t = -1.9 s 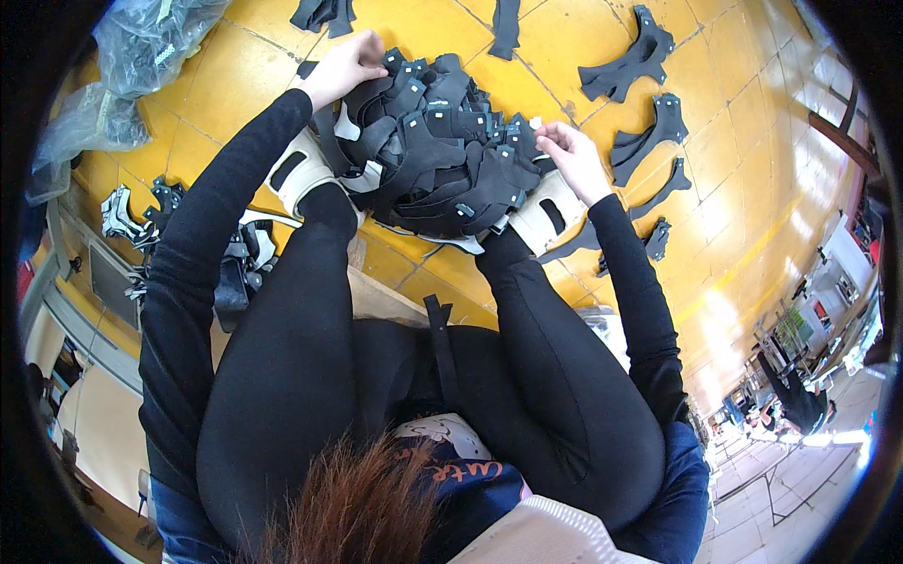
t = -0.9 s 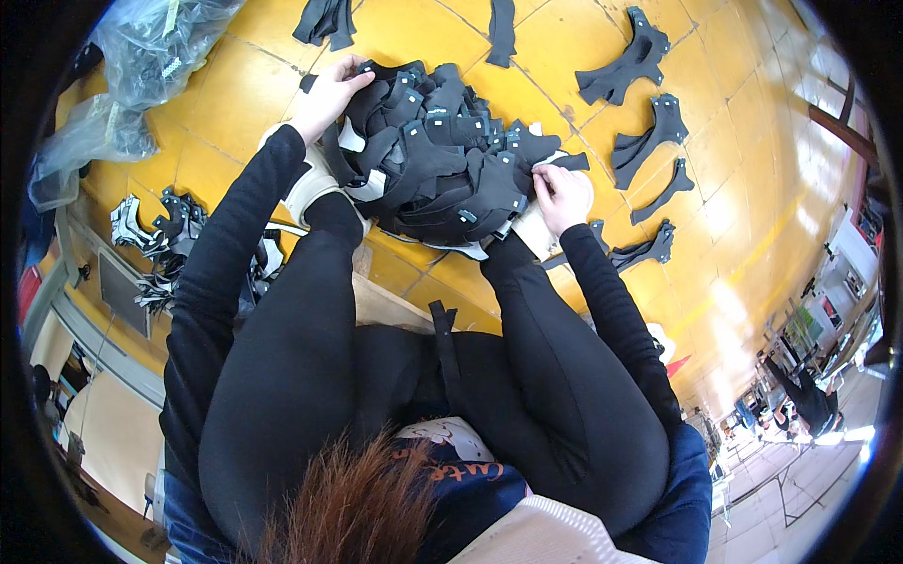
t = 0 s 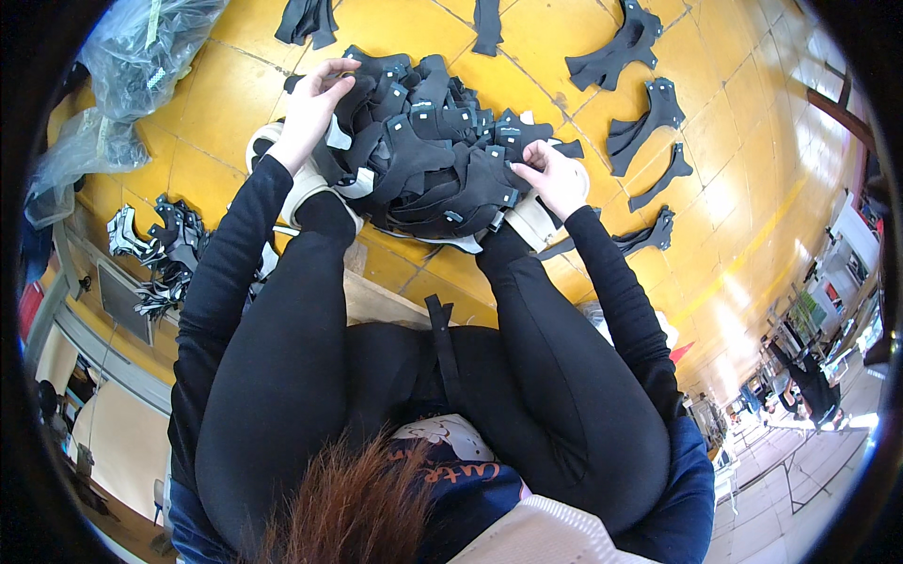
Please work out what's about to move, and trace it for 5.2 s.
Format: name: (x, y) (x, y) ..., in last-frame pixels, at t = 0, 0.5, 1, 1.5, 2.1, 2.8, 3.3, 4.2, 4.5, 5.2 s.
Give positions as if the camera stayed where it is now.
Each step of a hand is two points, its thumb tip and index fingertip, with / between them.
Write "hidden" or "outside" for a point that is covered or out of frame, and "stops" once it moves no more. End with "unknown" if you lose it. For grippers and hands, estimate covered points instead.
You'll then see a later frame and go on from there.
bunch of black shoe-upper pieces: (435, 214) (435, 214) (435, 214) hidden hidden (450, 217) (470, 170) (466, 201) (429, 202) (370, 116)
black shoe-upper piece: (484, 182) (484, 182) (484, 182) (484, 182) (484, 182) (497, 176) (590, 133) hidden hidden hidden
left hand: (349, 80)/(356, 66) (356, 83)/(363, 73) (378, 102)/(389, 94) (440, 235)/(448, 231) (448, 226)/(460, 221) (472, 208)/(463, 208) (452, 168)/(451, 173) (456, 226)/(472, 213) (429, 226)/(431, 204) (394, 154)/(382, 131)
right hand: (515, 168)/(524, 163) (519, 161)/(526, 150) (512, 165)/(522, 154) (520, 166)/(525, 162) (514, 164)/(522, 158) (526, 164)/(532, 159) (615, 140)/(621, 134) (479, 153)/(478, 152) (432, 126)/(426, 109) (472, 146)/(482, 139)

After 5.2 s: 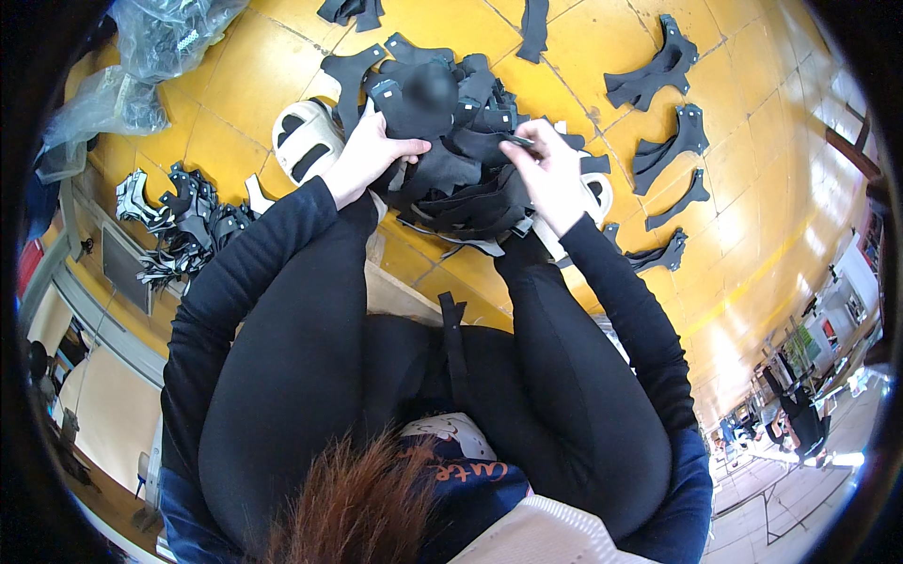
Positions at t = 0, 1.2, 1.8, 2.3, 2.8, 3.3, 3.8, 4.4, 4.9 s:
bunch of black shoe-upper pieces: (409, 106) (375, 68) (391, 92) (411, 115) (435, 154) (377, 75) (378, 78) (391, 85) (387, 85)
black shoe-upper piece: hidden (499, 192) (495, 197) (480, 204) (475, 212) hidden hidden hidden hidden
left hand: (428, 147)/(417, 123) (392, 88)/(406, 85) (423, 108)/(423, 125) (453, 164)/(455, 150) (461, 208)/(461, 184) (392, 84)/(416, 89) (403, 89)/(379, 128) (424, 108)/(395, 138) (420, 103)/(394, 133)
right hand: (507, 149)/(517, 143) (531, 189)/(538, 169) (525, 215)/(529, 201) (504, 225)/(508, 219) (500, 212)/(488, 215) (532, 183)/(539, 160) (531, 151)/(528, 141) (516, 143)/(523, 137) (517, 151)/(522, 140)

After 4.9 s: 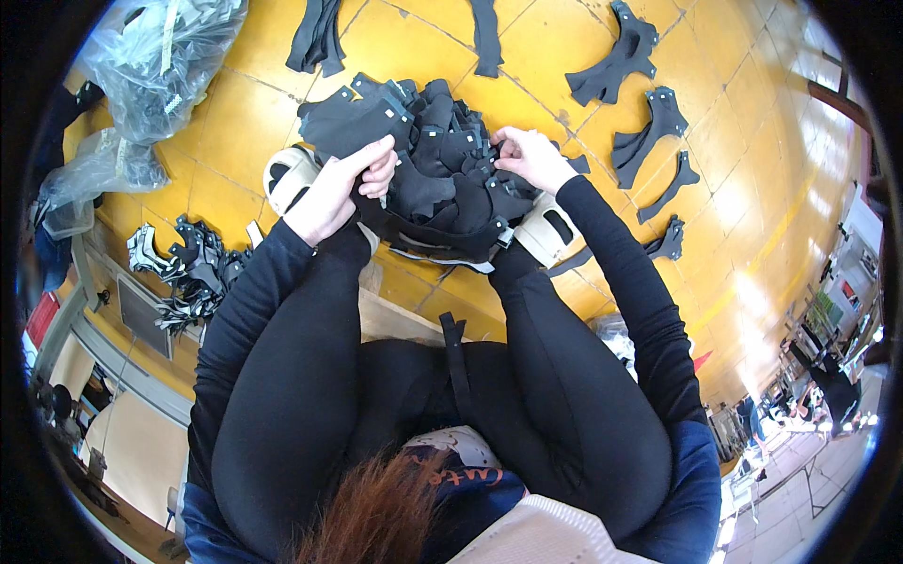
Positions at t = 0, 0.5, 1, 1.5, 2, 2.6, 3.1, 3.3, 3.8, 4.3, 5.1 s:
bunch of black shoe-upper pieces: (353, 127) (353, 127) (359, 130) (360, 131) (490, 130) (248, 48) (279, 37) (275, 35) (333, 61) (335, 77) (250, 51)
black shoe-upper piece with white backing: hidden (489, 180) (534, 164) (546, 174) (501, 167) (324, 82) (318, 28) (268, 51) stops
left hand: (386, 138)/(367, 170) (386, 138)/(366, 169) (394, 142)/(374, 175) (398, 143)/(378, 179) (507, 173)/(506, 151) (291, 58)/(289, 81) outside/(287, 4) (303, 23)/(311, 43) (312, 84)/(311, 70) (307, 90)/(312, 67) (240, 61)/(240, 46)
right hand: (495, 167)/(499, 155) (514, 174)/(513, 164) (546, 165)/(549, 157) (565, 164)/(569, 158) (510, 171)/(513, 152) (526, 193)/(523, 177) (530, 177)/(531, 165) (531, 152)/(532, 143) (506, 159)/(503, 145) (511, 163)/(507, 147) (469, 137)/(467, 116)

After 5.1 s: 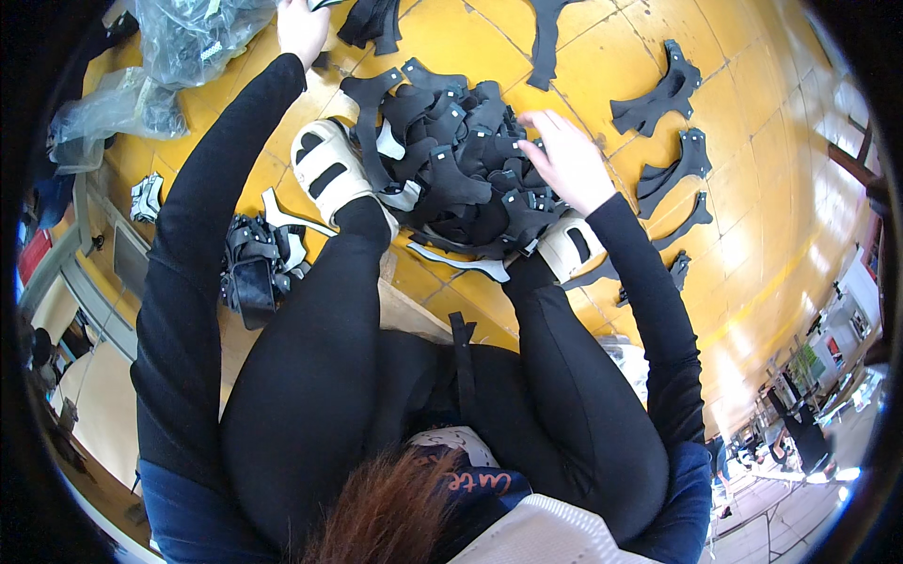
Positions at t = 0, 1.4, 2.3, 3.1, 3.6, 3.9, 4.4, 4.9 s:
bunch of black shoe-upper pieces: (319, 7) (455, 83) (457, 98) (464, 98) (457, 95) stops
left hand: (305, 15)/outside (454, 119)/(464, 118) (458, 136)/(461, 112) (447, 133)/(456, 125) stops
right hand: (523, 144)/(525, 124) (502, 178)/(514, 141) (490, 188)/(480, 152) (502, 137)/(497, 128) (500, 129)/(492, 129) (495, 150)/(497, 134) (486, 200)/(492, 174) (506, 187)/(518, 158)

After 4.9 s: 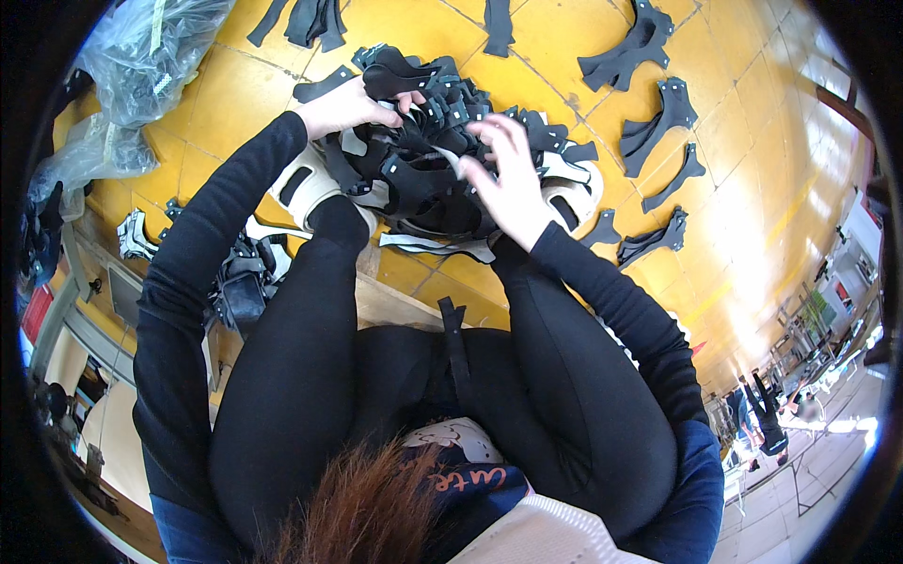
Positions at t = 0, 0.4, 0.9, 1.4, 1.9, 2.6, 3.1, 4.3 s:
bunch of black shoe-upper pieces: (395, 78) (399, 72) (425, 59) (438, 78) (427, 21) (325, 105) (371, 49) (360, 71)
black shoe-upper piece: hidden hidden (447, 142) (471, 126) (508, 62) (600, 38) (391, 23) hidden
left hand: (396, 124)/(400, 110) (395, 121)/(402, 112) (436, 89)/(447, 83) (425, 122)/(436, 108) (446, 77)/(447, 66) (360, 118)/(368, 129) (432, 73)/(419, 102) (398, 122)/(388, 120)
right hand: (468, 165)/(476, 132) (479, 114)/(477, 114) (460, 142)/(462, 140) (505, 122)/(499, 120) (573, 56)/(554, 43) (668, 64)/(653, 42) (489, 35)/(472, 15) (565, 78)/(558, 63)

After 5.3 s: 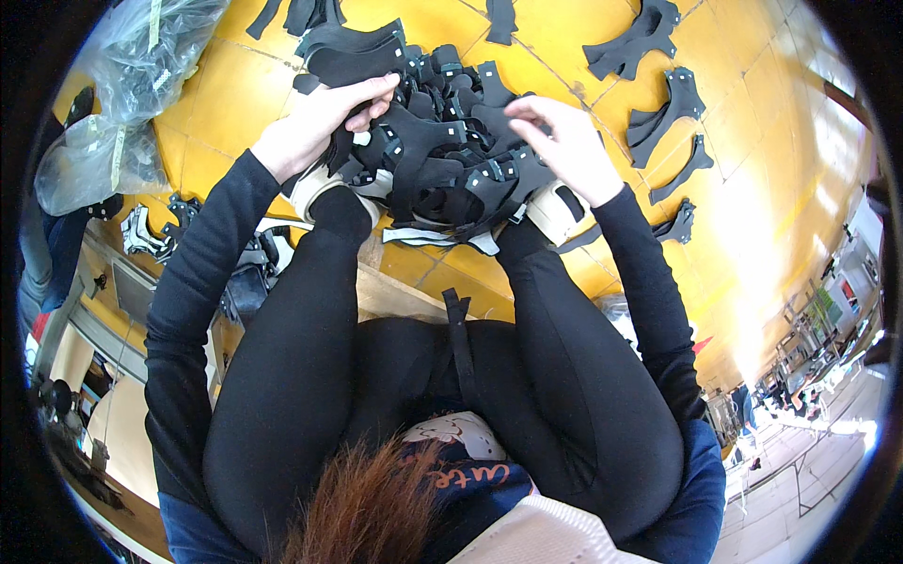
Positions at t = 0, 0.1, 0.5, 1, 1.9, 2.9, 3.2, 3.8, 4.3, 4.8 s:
bunch of black shoe-upper pieces: (353, 59) (356, 60) (370, 71) (344, 57) (359, 73) (365, 75) (375, 78) (433, 78) (399, 73) (396, 74)
left hand: (392, 79)/(384, 106) (394, 84)/(392, 107) (406, 99)/(415, 104) (379, 81)/(394, 85) (378, 110)/(397, 104) (382, 112)/(401, 107) (399, 111)/(417, 97) (436, 110)/(431, 71) (420, 112)/(424, 78) (421, 111)/(426, 75)
right hand: (515, 127)/(513, 111) (483, 136)/(480, 119) (488, 127)/(483, 114) (485, 194)/(492, 186) (520, 123)/(507, 115) (463, 179)/(451, 172) (455, 176)/(445, 163) (451, 106)/(455, 108) (456, 105)/(458, 107) (454, 114)/(452, 87)

